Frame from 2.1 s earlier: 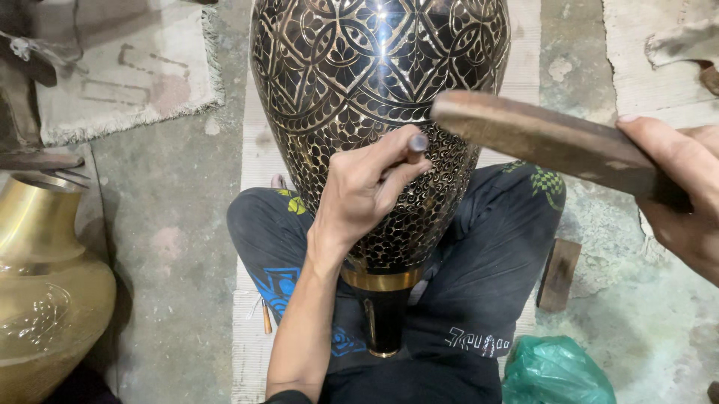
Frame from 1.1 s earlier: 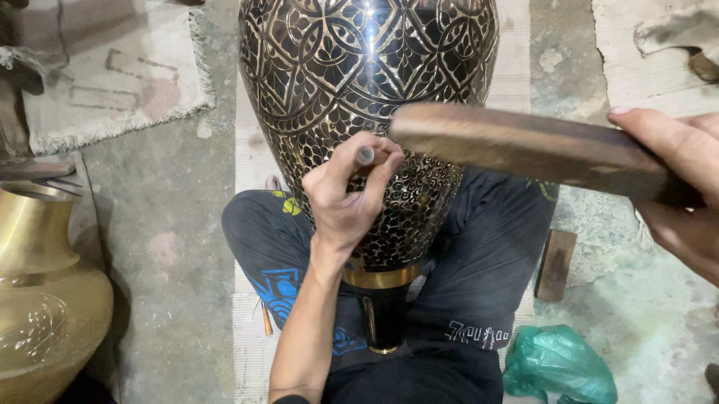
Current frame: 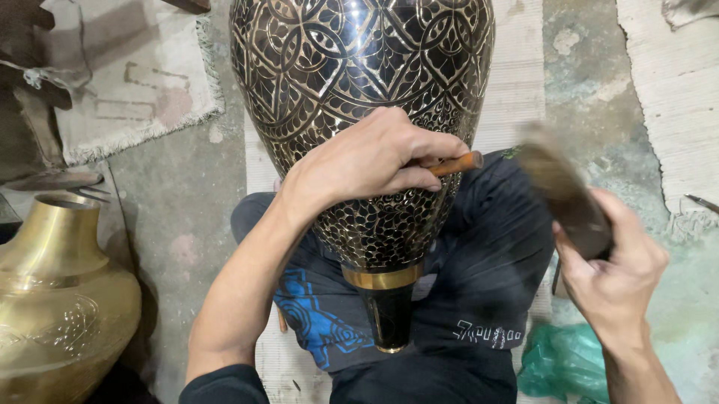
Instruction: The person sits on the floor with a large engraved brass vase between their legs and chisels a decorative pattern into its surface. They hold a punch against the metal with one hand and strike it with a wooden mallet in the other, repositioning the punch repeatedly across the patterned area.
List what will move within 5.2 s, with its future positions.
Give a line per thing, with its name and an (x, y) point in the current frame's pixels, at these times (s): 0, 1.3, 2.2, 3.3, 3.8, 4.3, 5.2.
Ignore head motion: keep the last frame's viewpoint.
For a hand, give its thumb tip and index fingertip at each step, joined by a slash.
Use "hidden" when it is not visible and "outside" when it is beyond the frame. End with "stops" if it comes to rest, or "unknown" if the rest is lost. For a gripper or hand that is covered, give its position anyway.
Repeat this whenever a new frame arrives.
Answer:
black engraved brass vase: (366, 118) (371, 120) (368, 116) (371, 103) stops
orange-handled punch: (452, 166) hidden (241, 94) (452, 128) (465, 139) (466, 144) (467, 149)
flat wooden mallet: (567, 196) (529, 127) (516, 134) (504, 185) (618, 204) (571, 214) (552, 216)
left hand: (442, 188)/(469, 152) (297, 62)/(288, 62) (260, 67)/(256, 68) (435, 151)/(475, 111) (441, 161)/(489, 128) (442, 165)/(491, 133) (438, 170)/(492, 141)
right hand: (553, 221)/(587, 193) (488, 158)/(497, 121) (481, 150)/(483, 124) (500, 231)/(522, 212) (519, 239)/(541, 230) (538, 244)/(572, 235) (534, 249)/(564, 232)

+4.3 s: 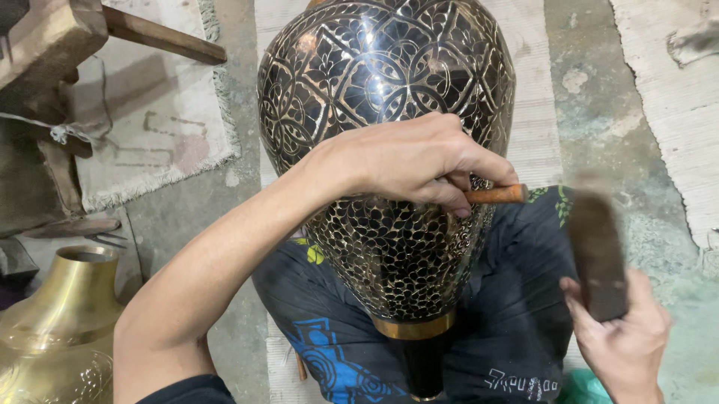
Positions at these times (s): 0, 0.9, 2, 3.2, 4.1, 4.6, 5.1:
orange-handled punch: (492, 195) (493, 200) (493, 195) (499, 192) (499, 191) (499, 188) (498, 176)
flat wooden mallet: (598, 252) (577, 253) (647, 275) (614, 248) (642, 249) (600, 247) (652, 257)
left hand: (469, 216)/(518, 185) (464, 221)/(519, 192) (465, 216)/(509, 186) (475, 216)/(511, 183) (468, 216)/(514, 183) (474, 207)/(518, 179) (477, 197)/(499, 166)
right hand: (565, 284)/(601, 275) (560, 288)/(591, 270) (564, 279)/(595, 265) (558, 285)/(584, 268) (565, 281)/(590, 267) (575, 284)/(609, 261) (577, 263)/(599, 255)

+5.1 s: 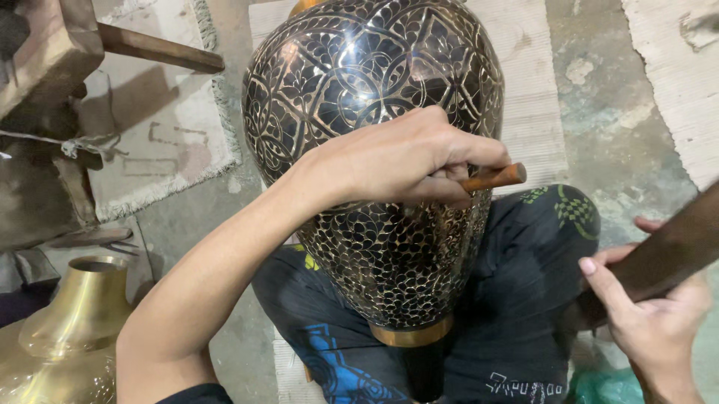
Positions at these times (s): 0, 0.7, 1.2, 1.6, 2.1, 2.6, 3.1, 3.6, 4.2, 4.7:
orange-handled punch: (490, 180) (487, 173) (489, 175) (490, 176) (491, 176) (491, 175) (493, 173) (495, 169) (394, 127) (414, 140)
flat wooden mallet: (663, 256) (546, 220) (581, 215) (584, 215) (655, 207) (592, 213) (658, 205) (654, 203) (560, 197) (578, 145)
left hand: (470, 201)/(490, 169) (466, 197)/(493, 164) (469, 196)/(481, 168) (467, 197)/(481, 169) (468, 198)/(483, 173) (464, 196)/(472, 167) (469, 197)/(484, 168) (473, 195)/(486, 164) (406, 153)/(404, 111) (428, 158)/(407, 113)
right hand: (584, 263)/(607, 254) (544, 266)/(570, 217) (590, 275)/(614, 225) (591, 266)/(619, 224) (582, 262)/(622, 236) (588, 261)/(617, 218) (579, 258)/(618, 230) (577, 253)/(627, 232) (548, 271)/(585, 219) (613, 202)/(620, 143)

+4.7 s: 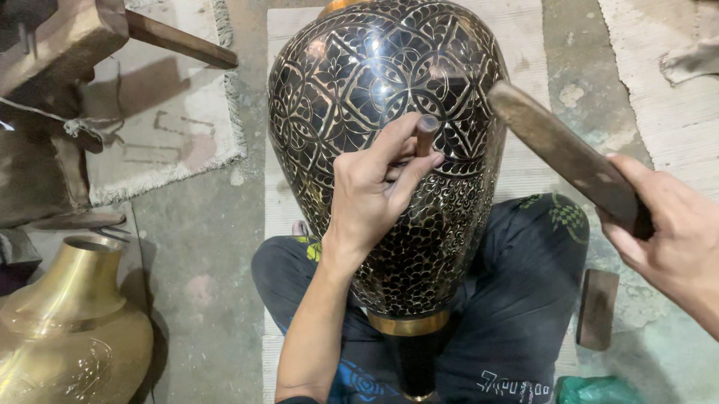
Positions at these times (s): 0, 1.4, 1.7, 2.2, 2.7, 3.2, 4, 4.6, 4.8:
orange-handled punch: (425, 138) (425, 137) (427, 142) (429, 135) (427, 140) (417, 131) (402, 132) (435, 149) (437, 149)
flat wooden mallet: (571, 157) (581, 86) (555, 124) (578, 86) (555, 126) (605, 57) (579, 94) (615, 92) (570, 118)
left hand: (435, 156)/(420, 111) (436, 157)/(421, 115) (438, 157)/(426, 123) (437, 155)/(427, 111) (428, 154)/(422, 111) (426, 150)/(416, 105) (427, 152)/(415, 113) (438, 172)/(442, 124) (440, 174)/(440, 134)
right hand: (600, 212)/(609, 157) (643, 131)/(635, 90) (648, 133)/(642, 97) (645, 142)/(644, 79) (647, 160)/(625, 101) (646, 136)/(619, 77) (637, 152)/(620, 93) (639, 182)/(623, 124) (642, 179)/(631, 122)

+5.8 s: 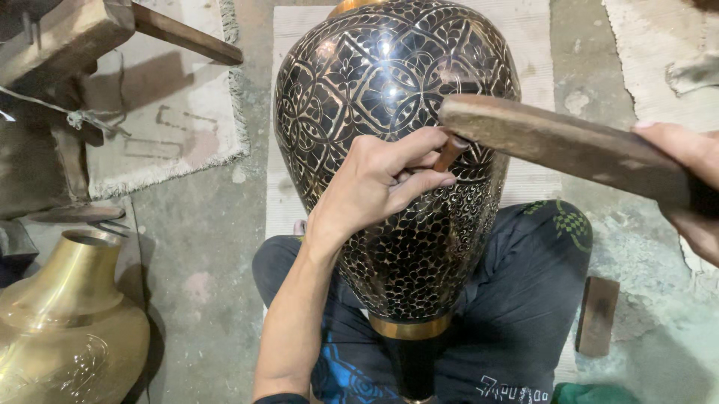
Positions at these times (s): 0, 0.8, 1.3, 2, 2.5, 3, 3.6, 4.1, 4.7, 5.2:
orange-handled punch: (448, 155) (452, 150) (453, 150) (448, 140) (453, 145) (455, 148) (475, 149) stops
flat wooden mallet: (573, 146) (621, 128) (578, 144) (579, 115) (581, 135) (583, 154) (574, 173) (608, 176) (610, 178) (690, 155)
left hand: (450, 179)/(455, 139) (451, 177)/(460, 132) (450, 172)/(456, 133) (448, 167)/(447, 130) (455, 172)/(462, 123) (454, 172)/(456, 135) (463, 179)/(487, 131) (468, 179)/(489, 132) (467, 183)/(489, 143) (465, 182)/(489, 138)
right hand: (643, 194)/(642, 144) (640, 187)/(634, 155) (660, 180)/(648, 137) (623, 184)/(633, 129) (626, 187)/(640, 139) (636, 193)/(653, 150) (611, 230)/(629, 174) (647, 219)/(657, 198) (634, 228)/(642, 208) (640, 221)/(651, 208)

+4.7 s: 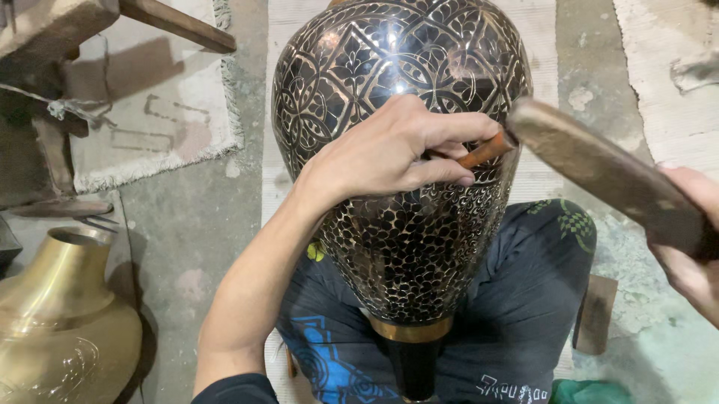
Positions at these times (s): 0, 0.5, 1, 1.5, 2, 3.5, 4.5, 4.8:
orange-handled punch: (485, 150) (486, 151) (485, 151) (488, 146) (489, 142) (330, 136) (363, 188) (378, 178)
flat wooden mallet: (612, 176) (694, 155) (612, 179) (682, 145) (634, 163) (554, 214) (562, 247) (580, 222)
left hand: (473, 183)/(498, 142) (470, 183)/(498, 138) (476, 179)/(509, 136) (475, 178)/(505, 137) (475, 174)/(508, 129) (364, 148)/(350, 132) (387, 197)/(368, 184) (402, 191)/(384, 175)
right hand: (634, 227)/(643, 207) (641, 220)/(652, 208) (639, 226)/(645, 199) (638, 230)/(647, 194) (633, 234)/(646, 187) (572, 266)/(586, 210) (532, 271)/(556, 244) (537, 256)/(561, 241)

